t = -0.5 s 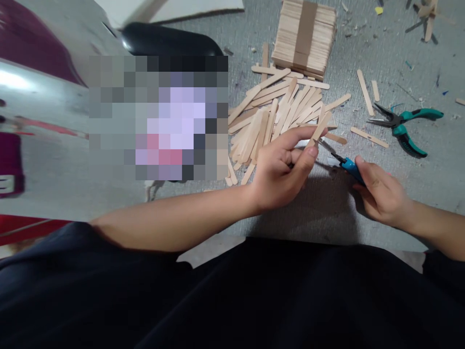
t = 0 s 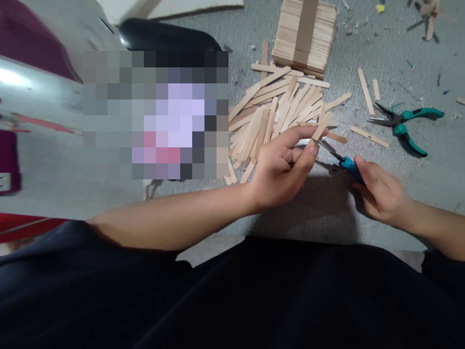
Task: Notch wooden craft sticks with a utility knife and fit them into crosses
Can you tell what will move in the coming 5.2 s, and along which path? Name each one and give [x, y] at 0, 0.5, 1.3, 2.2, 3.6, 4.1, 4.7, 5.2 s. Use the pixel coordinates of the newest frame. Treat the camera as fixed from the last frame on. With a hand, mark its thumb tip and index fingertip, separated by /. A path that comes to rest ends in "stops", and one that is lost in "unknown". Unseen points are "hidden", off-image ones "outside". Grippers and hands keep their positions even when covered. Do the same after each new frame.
blue and black utility knife: [349, 164] [347, 163] [350, 166] [350, 166] [348, 167] [353, 151] [400, 114] [344, 160]
wooden craft stick: [317, 135] [316, 135] [318, 138] [316, 145] [319, 146] [327, 211] [346, 184] [325, 139]
left hand: [325, 144]/[325, 134] [320, 141]/[323, 136] [324, 139]/[315, 158] [319, 166]/[292, 163] [330, 157]/[296, 170] [329, 206]/[326, 195] [353, 197]/[341, 191] [333, 152]/[319, 163]
right hand: [356, 186]/[359, 158] [356, 186]/[356, 158] [358, 184]/[359, 160] [355, 187]/[356, 155] [353, 188]/[345, 159] [343, 186]/[348, 183] [348, 160]/[374, 158] [343, 182]/[333, 159]

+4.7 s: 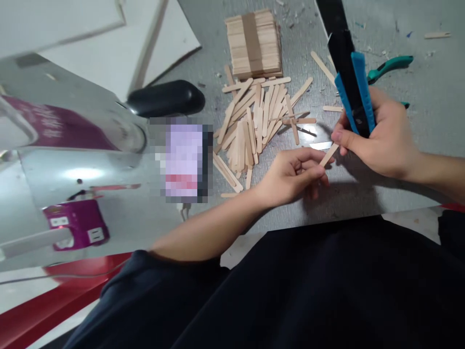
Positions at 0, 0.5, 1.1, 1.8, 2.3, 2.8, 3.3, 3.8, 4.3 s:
blue and black utility knife: [349, 70] [321, 136] [327, 137] [328, 135] [331, 131] stops
wooden craft stick: [328, 157] [288, 122] [283, 119] [281, 118] [276, 117] stops
left hand: [334, 166]/[331, 166] [291, 129]/[298, 147] [284, 131]/[292, 155] [281, 129]/[293, 154] [278, 126]/[291, 148] [278, 122]/[286, 147] [278, 123]/[285, 149] [279, 121]/[285, 147] [276, 119]/[287, 147]
right hand: [322, 134]/[345, 123] [326, 157]/[311, 140] [335, 142]/[320, 117] [339, 140]/[320, 115] [340, 139]/[318, 111] [343, 137]/[323, 109] stops

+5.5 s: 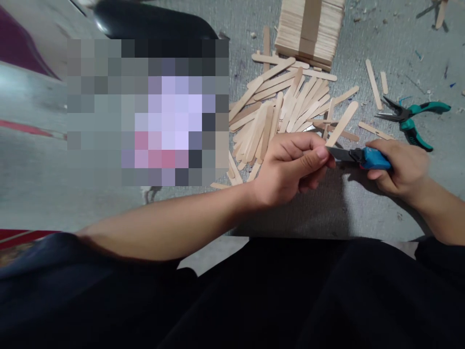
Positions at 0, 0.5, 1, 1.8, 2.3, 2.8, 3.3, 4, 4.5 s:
blue and black utility knife: [369, 158] [371, 166] [367, 168] [365, 179] [364, 181] [364, 180] [356, 167] [360, 174] [367, 178]
wooden craft stick: [336, 134] [340, 147] [340, 156] [341, 173] [339, 175] [339, 171] [333, 148] [332, 158] [339, 172]
left hand: [338, 152]/[327, 170] [351, 171]/[331, 182] [355, 184]/[332, 190] [359, 207]/[328, 208] [357, 204]/[326, 208] [357, 200]/[329, 205] [347, 180]/[323, 187] [342, 193]/[313, 196] [347, 197]/[326, 203]
right hand: [364, 178]/[360, 148] [375, 184]/[368, 166] [370, 186]/[367, 168] [370, 198]/[361, 176] [369, 200]/[361, 176] [367, 200]/[362, 177] [361, 176]/[351, 163] [365, 180]/[356, 160] [367, 195]/[360, 164]

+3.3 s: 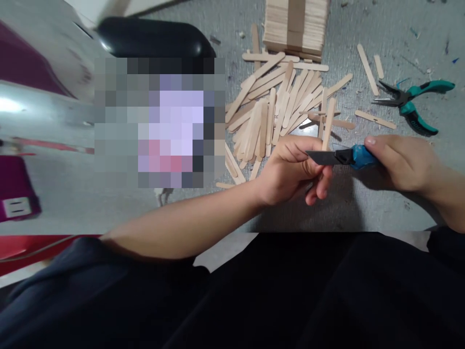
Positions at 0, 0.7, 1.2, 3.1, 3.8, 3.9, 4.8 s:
blue and black utility knife: [356, 156] [360, 162] [368, 166] hidden [367, 136] [366, 134] [370, 173]
wooden craft stick: [326, 136] [326, 146] [335, 161] [343, 154] [338, 177] [326, 182] [332, 221]
left hand: [341, 167]/[321, 177] [337, 180]/[311, 187] [343, 184]/[325, 193] [354, 171]/[346, 163] [330, 175]/[327, 176] [320, 182]/[323, 182] [322, 227]/[332, 229]
right hand: [362, 166]/[349, 152] [367, 169]/[354, 148] [368, 183]/[360, 153] unknown

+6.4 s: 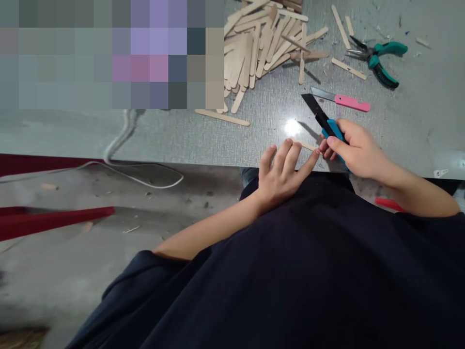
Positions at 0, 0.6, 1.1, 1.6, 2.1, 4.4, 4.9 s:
blue and black utility knife: [326, 123] [347, 148] [341, 150] [340, 152] [339, 150] [342, 160] [343, 164]
wooden craft stick: [305, 146] [307, 143] [307, 145] [309, 147] [309, 147] [312, 155] [313, 159]
left hand: [300, 162]/[319, 151] [303, 164]/[325, 148] [303, 164]/[331, 153] [305, 168]/[331, 151] [305, 165]/[333, 150] [300, 167]/[330, 163] [299, 162]/[314, 162]
right hand: [322, 139]/[327, 143] [347, 158]/[339, 154] [343, 158]/[340, 158] [341, 162]/[342, 160] [350, 159]/[346, 158] [357, 178]/[346, 166] unknown

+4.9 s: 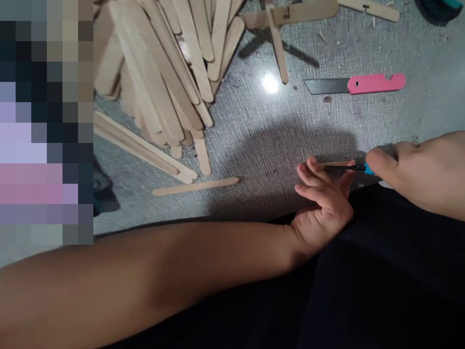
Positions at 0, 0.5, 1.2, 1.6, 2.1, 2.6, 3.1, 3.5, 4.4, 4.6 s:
blue and black utility knife: [369, 165] [369, 168] [365, 162] [363, 156] [363, 157] [362, 161] [364, 163] [363, 157] [412, 62] [391, 78]
wooden craft stick: [329, 164] [329, 163] [331, 171] [329, 166] [325, 156] [329, 160] [331, 167] [329, 163] [391, 58] [364, 81]
left hand: [318, 179]/[329, 161] [332, 189]/[351, 158] [323, 193]/[337, 179] [320, 183]/[326, 169] [305, 167]/[319, 156] [315, 172]/[322, 166] [320, 173]/[326, 177] [317, 177]/[325, 169] [417, 77]/[361, 121] [376, 89]/[348, 130]

